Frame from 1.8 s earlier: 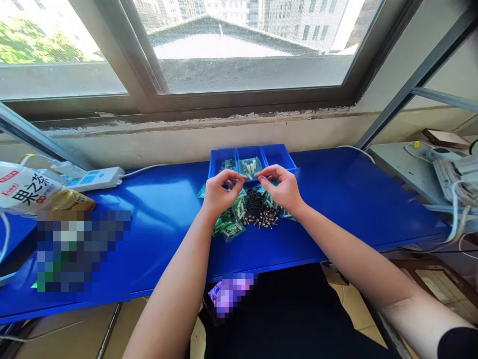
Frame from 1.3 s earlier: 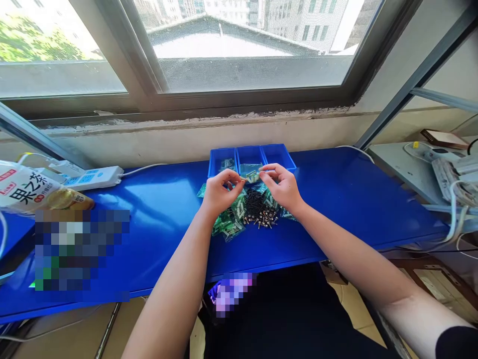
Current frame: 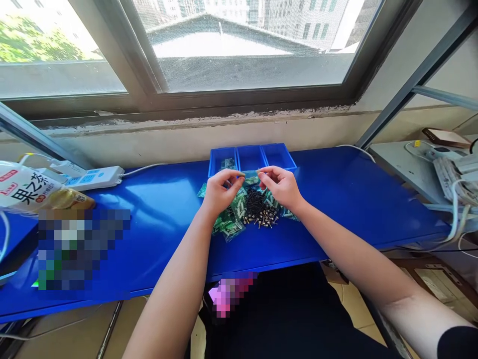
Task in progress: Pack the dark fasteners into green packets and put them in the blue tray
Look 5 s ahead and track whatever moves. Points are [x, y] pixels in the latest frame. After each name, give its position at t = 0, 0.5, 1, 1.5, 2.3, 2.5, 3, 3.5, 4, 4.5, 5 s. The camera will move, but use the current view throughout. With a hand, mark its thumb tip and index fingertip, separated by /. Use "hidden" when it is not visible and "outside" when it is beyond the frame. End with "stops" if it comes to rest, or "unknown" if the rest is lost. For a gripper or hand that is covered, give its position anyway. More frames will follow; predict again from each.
right hand: [259, 175]/[257, 175] [257, 179]/[260, 177] [258, 176]/[258, 173] [255, 180]/[255, 179] [253, 186]/[254, 177] [255, 186]/[254, 178] [254, 183]/[252, 180] [255, 182]/[253, 177] [257, 177]/[256, 176] stops

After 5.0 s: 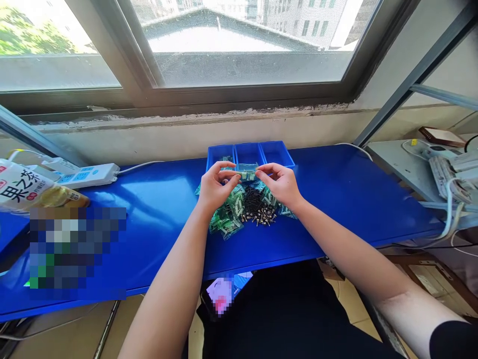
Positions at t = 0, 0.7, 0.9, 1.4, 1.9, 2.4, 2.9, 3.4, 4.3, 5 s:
left hand: [241, 177]/[236, 169] [236, 177]/[241, 174] [239, 178]/[240, 175] [240, 179]/[237, 166] [240, 178]/[239, 174] [234, 177]/[239, 174] [245, 181]/[245, 176] [247, 183]/[247, 180] [243, 181]/[242, 177] [247, 183]/[243, 177]
right hand: [256, 174]/[256, 172] [256, 174]/[257, 173] [256, 176]/[260, 175] [256, 177]/[260, 171] [256, 177]/[256, 175] [255, 176]/[257, 174] [253, 180]/[258, 170] [254, 179]/[259, 173] [254, 178]/[259, 173] [250, 184]/[254, 176]

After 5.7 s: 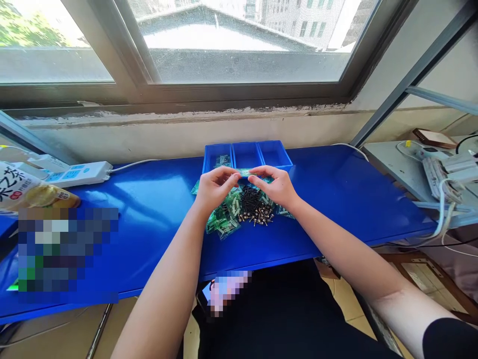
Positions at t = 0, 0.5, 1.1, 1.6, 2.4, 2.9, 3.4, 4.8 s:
green translucent packet: [243, 174] [245, 172] [244, 172] [245, 173] [213, 154] [216, 158] [224, 160] [219, 159]
left hand: [241, 176]/[240, 175] [238, 180]/[240, 181] [242, 180]/[237, 168] [240, 177]/[237, 171] [206, 159]/[203, 155] [208, 152]/[204, 154] [219, 153]/[216, 155] [199, 185]/[185, 182]
right hand: [250, 178]/[250, 173] [252, 177]/[257, 165] [251, 176]/[253, 172] [250, 178]/[251, 174] [254, 176]/[249, 170] [253, 178]/[248, 175] [251, 181]/[245, 179] [250, 184]/[244, 183]

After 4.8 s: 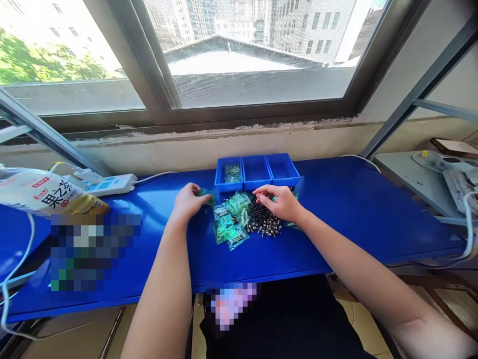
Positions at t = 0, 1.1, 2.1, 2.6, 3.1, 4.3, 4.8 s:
green translucent packet: [207, 196] [253, 190] [254, 187] stops
left hand: [211, 195]/[199, 193] [250, 189]/[250, 190] [248, 187]/[247, 186] stops
right hand: [259, 196]/[254, 195] [259, 191]/[259, 190] [261, 187]/[262, 186] [266, 185]/[261, 184] [261, 188]/[264, 183] [261, 186]/[263, 187] [269, 178]/[261, 185]

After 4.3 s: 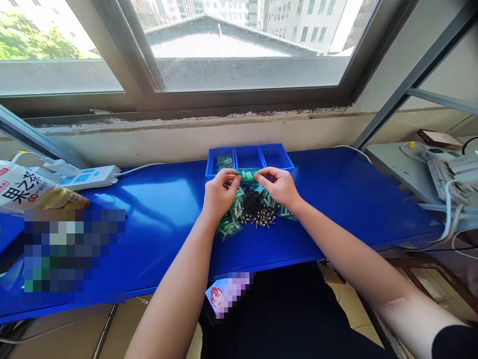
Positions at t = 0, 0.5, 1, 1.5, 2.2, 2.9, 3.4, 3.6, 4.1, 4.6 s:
right hand: [254, 177]/[256, 178] [262, 168]/[254, 176] [260, 170]/[254, 175] [255, 179]/[261, 171] [257, 176]/[256, 174] [255, 176]/[255, 174] [256, 177]/[256, 172] [255, 178]/[258, 172] [254, 179]/[254, 175] [257, 176]/[255, 175]

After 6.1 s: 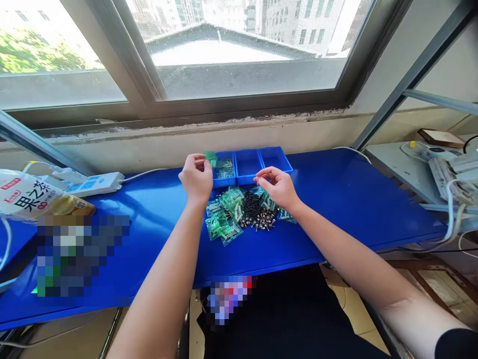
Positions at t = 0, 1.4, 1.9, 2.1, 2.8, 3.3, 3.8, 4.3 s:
green translucent packet: [210, 160] [224, 167] stops
green translucent packet: hidden hidden hidden [234, 195] [244, 189] [248, 181] stops
left hand: [207, 163]/[206, 159] [220, 152]/[218, 163] [232, 180]/[223, 193] [234, 180]/[225, 193] [249, 191]/[249, 189] [243, 185]/[244, 182] stops
right hand: [256, 179]/[257, 178] [255, 183]/[253, 182] [262, 200]/[245, 193] [258, 197]/[246, 192] [254, 187]/[247, 186] [253, 186]/[250, 171] [253, 183]/[253, 174] [255, 180]/[255, 178]

